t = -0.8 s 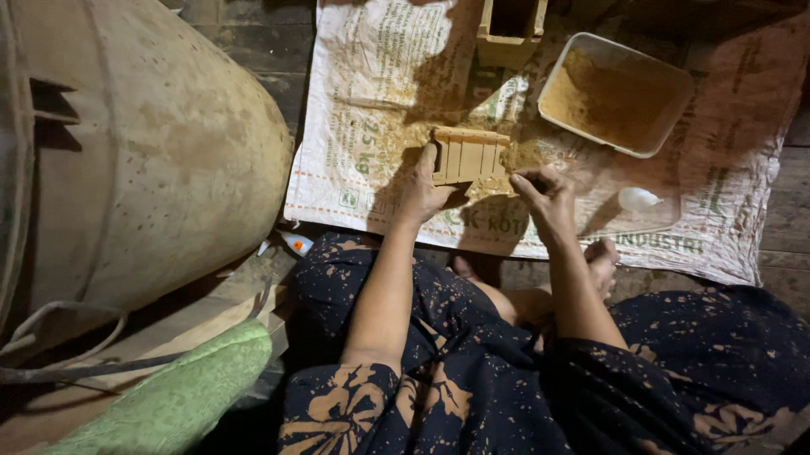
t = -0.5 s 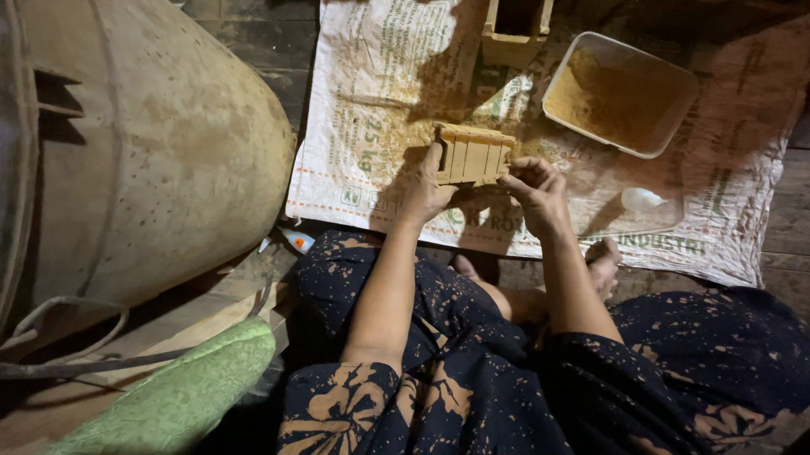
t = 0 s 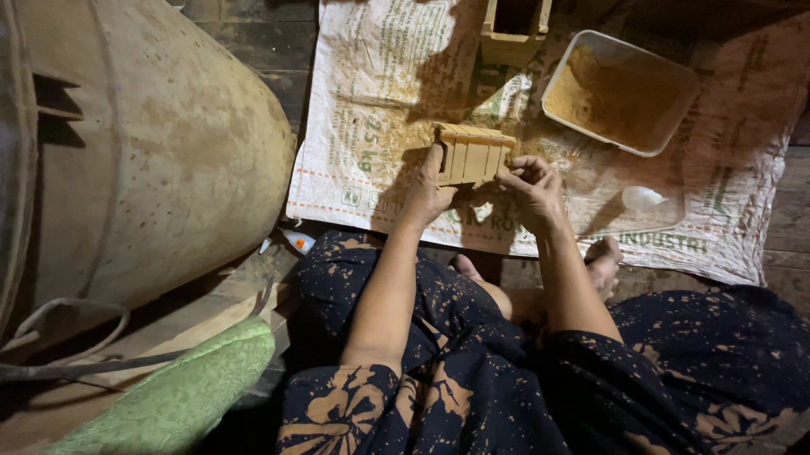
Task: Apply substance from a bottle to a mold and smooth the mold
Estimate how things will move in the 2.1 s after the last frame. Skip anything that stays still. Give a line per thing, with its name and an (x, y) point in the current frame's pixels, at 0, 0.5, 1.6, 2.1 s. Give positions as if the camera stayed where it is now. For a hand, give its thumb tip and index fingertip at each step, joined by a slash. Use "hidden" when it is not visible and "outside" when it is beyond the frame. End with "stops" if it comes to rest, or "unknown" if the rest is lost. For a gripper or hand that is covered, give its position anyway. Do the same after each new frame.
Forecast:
right hand: (497, 172)/(513, 163) (501, 174)/(515, 160) (499, 170)/(499, 174) (479, 186)/(483, 168)

